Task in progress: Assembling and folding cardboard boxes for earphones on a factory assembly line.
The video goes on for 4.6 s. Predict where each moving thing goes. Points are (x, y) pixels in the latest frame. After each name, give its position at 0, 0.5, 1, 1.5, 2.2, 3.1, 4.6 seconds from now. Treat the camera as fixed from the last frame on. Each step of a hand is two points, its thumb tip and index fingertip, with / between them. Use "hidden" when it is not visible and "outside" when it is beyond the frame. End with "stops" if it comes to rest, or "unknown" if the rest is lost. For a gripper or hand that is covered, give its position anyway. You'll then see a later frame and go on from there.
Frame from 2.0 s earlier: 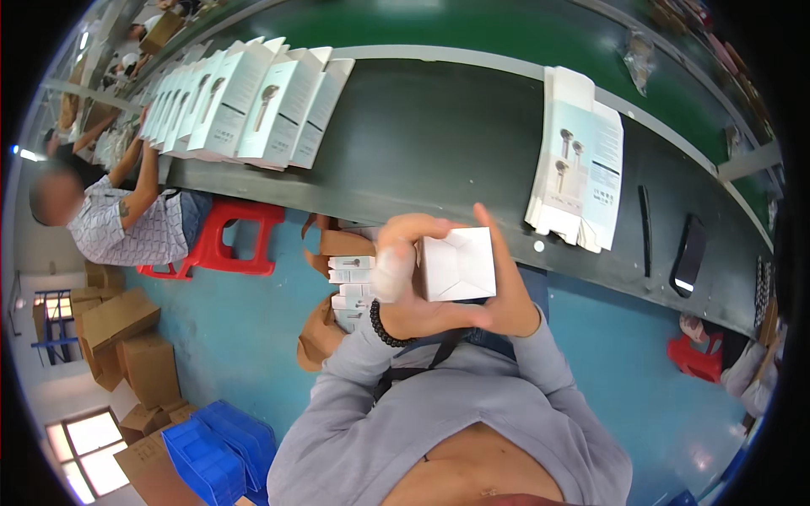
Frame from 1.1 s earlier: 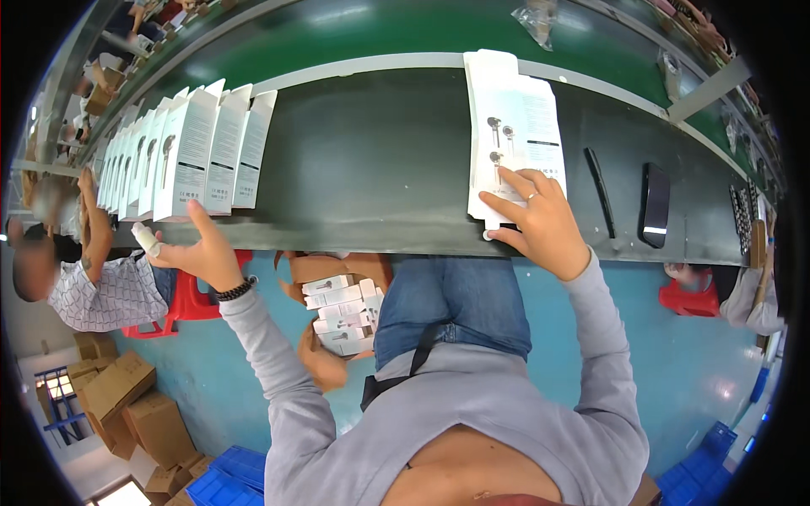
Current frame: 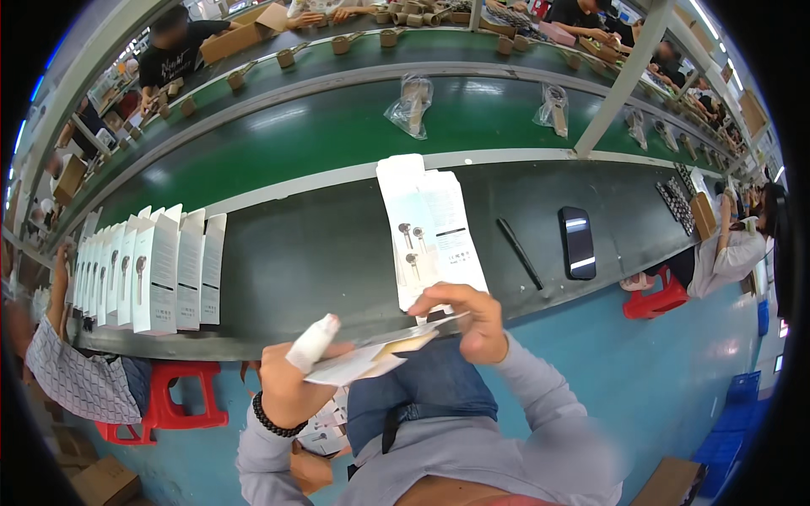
white and mint product box: (373, 352) (337, 357) (374, 348) (384, 403) (377, 460) (222, 299) (224, 274)
white and mint product box: (430, 238) (430, 238) (430, 238) (430, 238) (430, 238) (424, 233) (373, 337)
left hand: (353, 363)/(334, 316) (343, 431)/(358, 310) (400, 394)/(350, 330) (392, 407)/(333, 381) (448, 471)/(389, 496) (222, 335)/(171, 339) (364, 352)/(325, 314)
right hand: (444, 350)/(423, 297) (381, 364)/(365, 345) (386, 368)/(383, 302) (414, 402)/(402, 355) (398, 438)/(391, 419) (423, 331)/(402, 292) (386, 368)/(380, 334)

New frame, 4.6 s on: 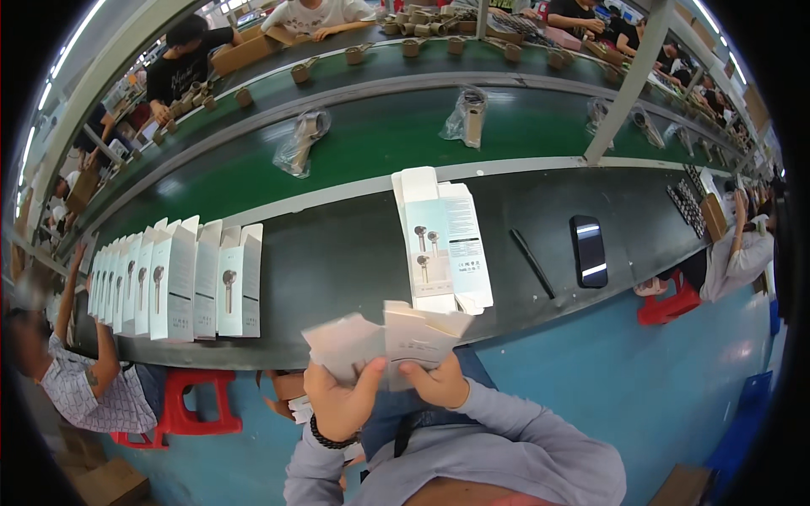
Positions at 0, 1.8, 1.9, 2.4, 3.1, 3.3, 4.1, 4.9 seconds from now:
white and mint product box: (386, 348) (390, 371) (376, 380) (376, 386) (363, 390) (356, 393) (220, 292) (249, 283)
white and mint product box: (443, 244) (443, 244) (443, 244) (443, 244) (443, 244) (443, 244) (443, 246) (378, 364)
left hand: (378, 362)/(340, 326) (413, 384)/(382, 359) (422, 400)/(360, 363) (430, 402)/(383, 372) (410, 433)/(276, 381) (398, 438)/(327, 369) (225, 331)/(187, 343) (383, 392)/(394, 358)
right hand: (399, 377)/(393, 345) (425, 367)/(401, 353) (402, 371)/(389, 359) (392, 377)/(395, 353) (385, 436)/(376, 342) (379, 430)/(365, 346) (446, 329)/(434, 302) (446, 341)/(431, 339)

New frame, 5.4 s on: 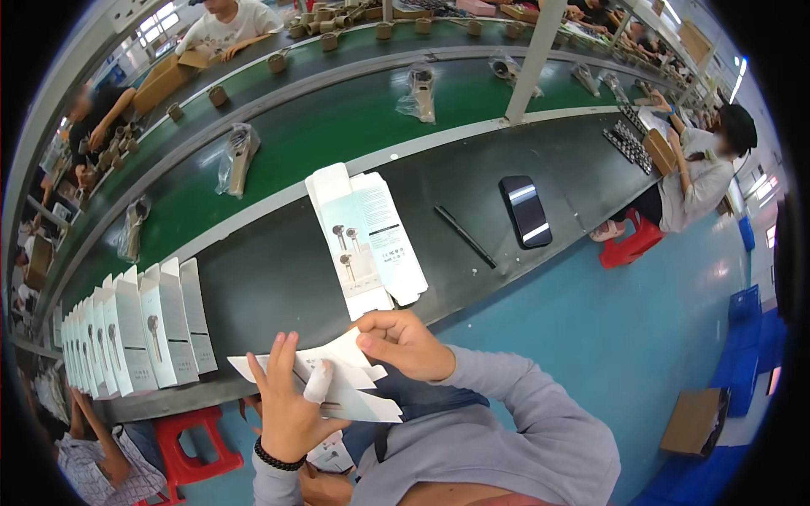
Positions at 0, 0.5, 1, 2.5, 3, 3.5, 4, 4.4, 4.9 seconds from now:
white and mint product box: (327, 377) (333, 377) (339, 378) (351, 339) (414, 340) (437, 345) (467, 340) (461, 347) (402, 391)
left hand: (346, 414)/(330, 362) (351, 412)/(344, 361) (360, 417)/(352, 359) (391, 382)/(325, 337) (433, 370)/(400, 321) (434, 351)/(389, 332) (517, 369)/(478, 351) (520, 380)/(461, 355) (468, 415)/(365, 371)
right hand: (361, 342)/(342, 334) (374, 360)/(342, 341) (376, 354)/(347, 338) (419, 358)/(386, 296) (429, 371)/(405, 303) (452, 337)/(433, 306) (454, 344)/(445, 324) (462, 365)/(431, 301) (432, 399)/(388, 328)

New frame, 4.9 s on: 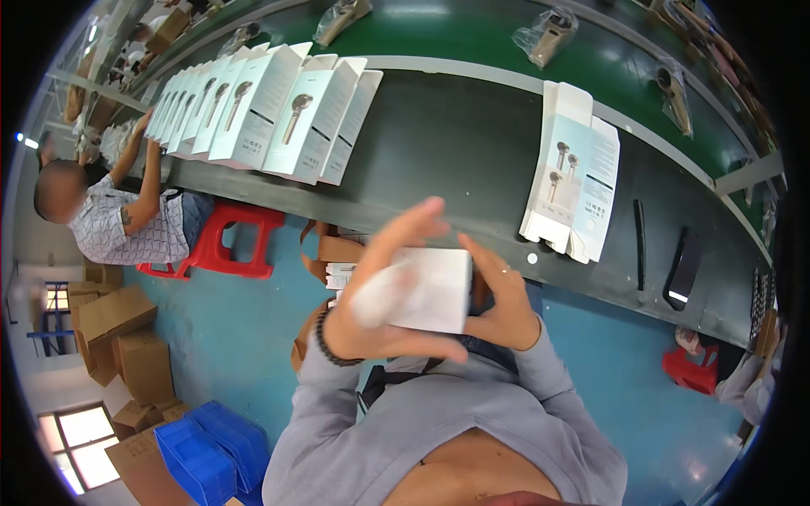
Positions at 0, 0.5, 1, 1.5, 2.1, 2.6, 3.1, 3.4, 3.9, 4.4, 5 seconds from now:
white and mint product box: (424, 290) (253, 116) (273, 111) stops
white and mint product box: (572, 173) (569, 163) (570, 184) (465, 261) (454, 277) (437, 269) (490, 272) (482, 273) (483, 279) (468, 281) (390, 254)
left hand: (452, 362)/(398, 241) (252, 175)/(194, 172) (384, 205)/(300, 173) (454, 300)/(495, 270) (460, 285)/(462, 234) (417, 368)/(474, 207) (487, 336)/(486, 243) (491, 320)/(501, 242) (484, 296)/(478, 253) (499, 337)/(447, 262) (376, 292)/(319, 193)
right hand: (446, 321)/(464, 231) (525, 254)/(539, 203) (597, 270)/(603, 246) (559, 284)/(542, 269) (517, 337)/(518, 240) (473, 301)/(470, 250) (496, 297)/(507, 228) (473, 313)/(508, 239) (520, 297)/(513, 261) (474, 279)/(488, 247) (482, 306)/(519, 222)

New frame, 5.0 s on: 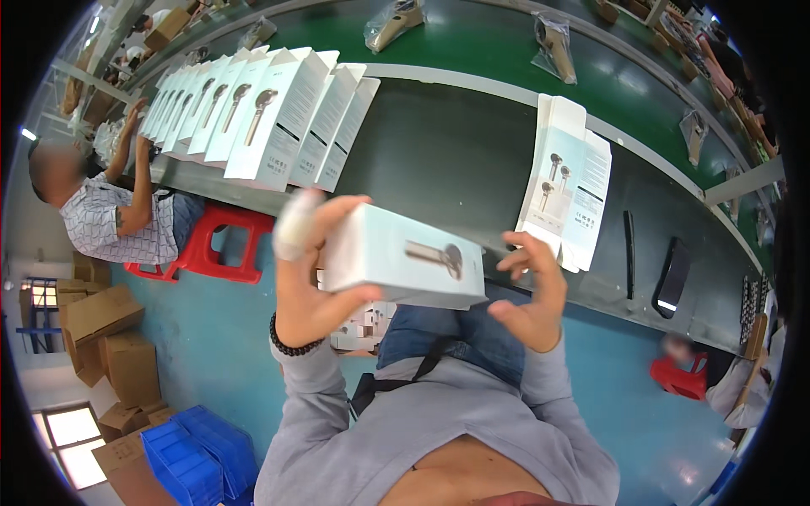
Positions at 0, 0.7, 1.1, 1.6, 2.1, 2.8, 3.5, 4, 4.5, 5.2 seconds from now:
white and mint product box: (405, 259) (361, 144) (365, 138) stops
white and mint product box: (566, 181) (565, 179) (567, 179) (474, 255) (502, 290) (511, 292) (498, 286) (501, 283) (471, 290) (434, 270)
left hand: (388, 298)/(332, 197) (358, 197)/(319, 177) (366, 202)/(324, 180) (489, 293)/(528, 279) (465, 279)/(484, 230) (493, 363)/(485, 272) (481, 293)/(468, 224) (480, 295)/(465, 237) (499, 344)/(503, 295) (365, 343)/(268, 228)
right hand: (487, 313)/(520, 232) (532, 262)/(540, 231) (544, 250)/(551, 240) (584, 290)/(583, 283) (513, 325)/(562, 251) (520, 315)/(550, 236) (518, 308)/(527, 261) (518, 310)/(519, 262) (471, 289)/(483, 268) (470, 317)/(500, 249)

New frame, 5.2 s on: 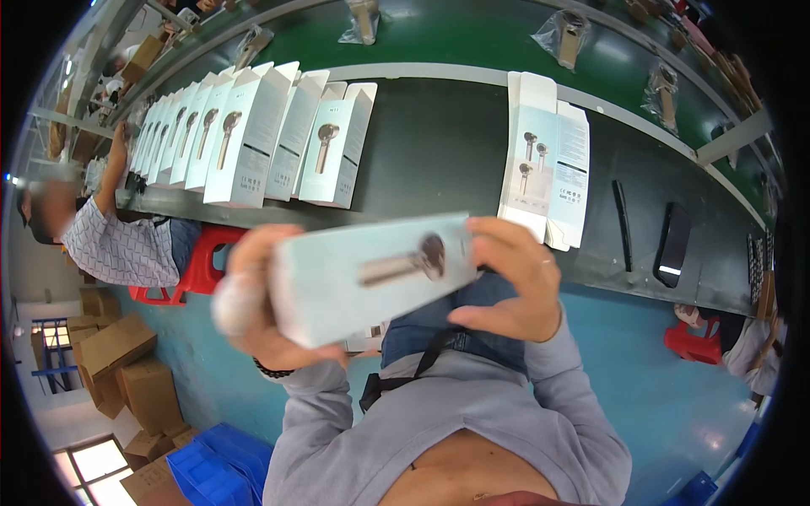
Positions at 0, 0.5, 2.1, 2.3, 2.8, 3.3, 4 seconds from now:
white and mint product box: (373, 276) (407, 25) (367, 24) stops
white and mint product box: (545, 161) (548, 157) (484, 292) (467, 284) (454, 284) (474, 255) (483, 270)
left hand: (341, 348)/(235, 252) (408, 28)/(348, 29) (460, 333)/(502, 276) (455, 333)/(507, 267) (458, 336)/(511, 274) (468, 271)/(442, 217) (481, 319)/(449, 231)
right hand: (451, 312)/(470, 240) (519, 247)/(535, 200) (577, 275)/(570, 257) (543, 278)/(523, 253) (513, 290)/(507, 244) (479, 299)/(509, 233) (480, 314)/(508, 228)

